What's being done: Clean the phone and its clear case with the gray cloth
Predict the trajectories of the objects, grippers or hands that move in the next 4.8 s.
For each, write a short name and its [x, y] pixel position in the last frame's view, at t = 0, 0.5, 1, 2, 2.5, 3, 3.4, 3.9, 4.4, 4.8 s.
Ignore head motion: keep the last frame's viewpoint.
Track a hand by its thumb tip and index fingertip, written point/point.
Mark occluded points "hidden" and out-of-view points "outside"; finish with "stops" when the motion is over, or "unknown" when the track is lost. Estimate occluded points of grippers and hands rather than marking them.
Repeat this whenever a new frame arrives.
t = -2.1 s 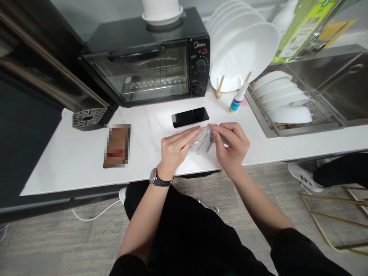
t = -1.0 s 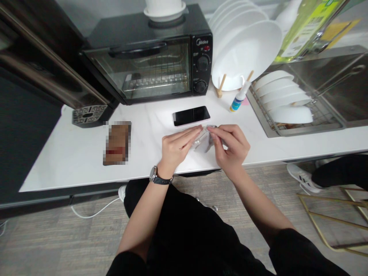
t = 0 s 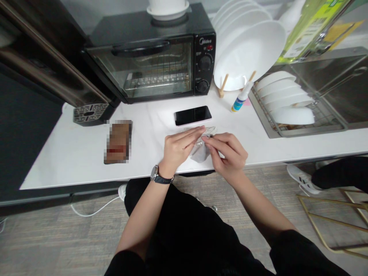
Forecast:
gray cloth: [201, 152] [211, 140] [198, 153] [198, 153] [212, 140] [197, 155] [213, 139] [197, 155] [211, 139] [195, 154]
right hand: [209, 143]/[202, 137] [217, 134]/[210, 128] [206, 147]/[198, 140] [206, 147]/[197, 141] [216, 134]/[209, 127] [205, 148]/[197, 141] [217, 133]/[212, 126] [206, 146]/[198, 139] [217, 132]/[210, 125] [205, 143]/[197, 137]

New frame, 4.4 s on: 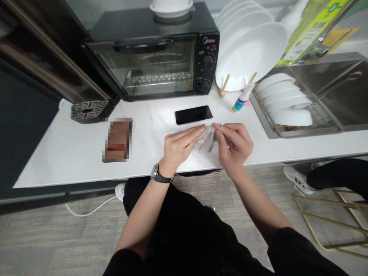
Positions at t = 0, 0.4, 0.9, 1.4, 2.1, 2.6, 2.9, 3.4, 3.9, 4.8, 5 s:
clear phone case: [202, 136] [202, 134] [202, 136] [201, 134] [160, 127] [159, 121] stops
pink smartphone: [193, 115] [193, 115] [193, 115] [193, 115] [193, 115] [195, 112] [196, 113] [197, 131] [199, 135] [194, 136] [198, 137]
gray cloth: [213, 139] [197, 153] [212, 139] [197, 153] [221, 129] [213, 131] [214, 130] [217, 127] [204, 123] [207, 131] [204, 122]
left hand: [197, 137]/[209, 128] [196, 136]/[208, 128] [197, 137]/[208, 128] [196, 136]/[207, 129] [162, 114]/[157, 100] [190, 122]/[188, 104] [196, 123]/[197, 110] [190, 127]/[205, 127] [192, 129]/[200, 123] [185, 130]/[195, 126] [189, 130]/[199, 126]
right hand: [219, 132]/[213, 125] [207, 142]/[200, 136] [216, 134]/[210, 127] [206, 143]/[199, 137] [221, 118]/[215, 118] [210, 128]/[203, 128] [213, 125]/[206, 123] [223, 118]/[219, 116] [197, 114]/[191, 113] [207, 124]/[196, 124] [202, 115]/[193, 115]

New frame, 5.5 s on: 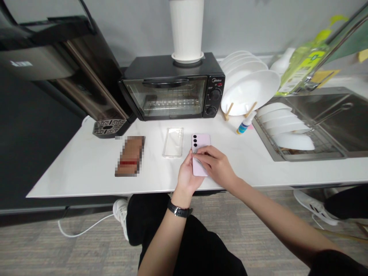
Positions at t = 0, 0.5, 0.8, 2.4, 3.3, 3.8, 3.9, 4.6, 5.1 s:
gray cloth: [201, 159] [215, 154] [210, 142] [198, 164] [209, 142] [197, 157] [198, 165] [216, 146] [209, 150]
right hand: [199, 160]/[190, 160] [214, 147]/[204, 146] [207, 139]/[201, 138] [201, 167]/[192, 167] [208, 138]/[201, 136] [201, 161]/[191, 163] [201, 171]/[191, 173] [213, 140]/[207, 141] [204, 147]/[196, 149]

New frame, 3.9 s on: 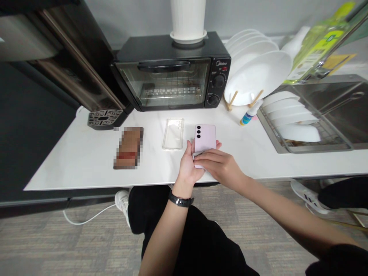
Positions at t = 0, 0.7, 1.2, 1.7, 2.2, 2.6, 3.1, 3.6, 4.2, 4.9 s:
gray cloth: [199, 156] [218, 137] [211, 141] [209, 161] [217, 134] [207, 139] [211, 162] [219, 140] [201, 158] [219, 144]
right hand: [202, 163]/[192, 165] [215, 131]/[208, 131] [205, 138]/[198, 141] [213, 169]/[200, 169] [214, 129]/[207, 130] [204, 141]/[196, 145] [214, 165]/[204, 167] [212, 129]/[206, 131] [202, 162]/[194, 165] [214, 136]/[209, 138]

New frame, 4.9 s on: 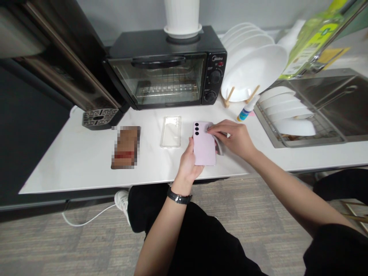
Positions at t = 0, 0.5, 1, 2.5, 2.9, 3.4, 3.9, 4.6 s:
pink smartphone: [204, 143] [204, 145] [203, 142] [203, 143] [203, 143] [204, 144] [203, 143] [196, 135]
gray cloth: [217, 140] [201, 131] [213, 167] [202, 149] [218, 155] [206, 129] [207, 154] [223, 125]
left hand: [191, 137]/[205, 133] [192, 139]/[203, 135] [190, 136]/[208, 132] [191, 137]/[203, 134] [191, 137]/[207, 133] [192, 137]/[204, 134] [191, 134]/[208, 133] [197, 144]/[192, 136]
right hand: [211, 133]/[206, 134] [196, 132]/[192, 133] [207, 161]/[199, 162] [203, 161]/[191, 161] [216, 151]/[205, 150] [206, 128]/[196, 128] [205, 164]/[194, 165] [231, 113]/[224, 110]

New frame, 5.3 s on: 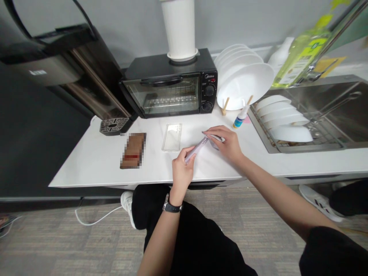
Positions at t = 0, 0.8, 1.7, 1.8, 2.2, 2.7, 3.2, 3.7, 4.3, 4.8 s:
gray cloth: [213, 140] [203, 138] [205, 137] [210, 133] [209, 137] [203, 141] [212, 137] [200, 145] [213, 139] [201, 147]
left hand: [195, 153]/[195, 148] [196, 154]/[196, 151] [196, 156]/[196, 151] [196, 154]/[197, 150] [195, 155]/[196, 150] [193, 157]/[196, 153] [195, 154]/[196, 150] [190, 159]/[194, 160] [196, 154]/[197, 149] [194, 157]/[195, 166]
right hand: [208, 136]/[203, 133] [204, 152]/[189, 145] [208, 157]/[191, 145] [214, 152]/[197, 139] [211, 157]/[193, 141] [207, 162]/[189, 147] [216, 153]/[200, 135] [199, 169]/[181, 154] [217, 152]/[202, 133] [196, 173]/[179, 159]

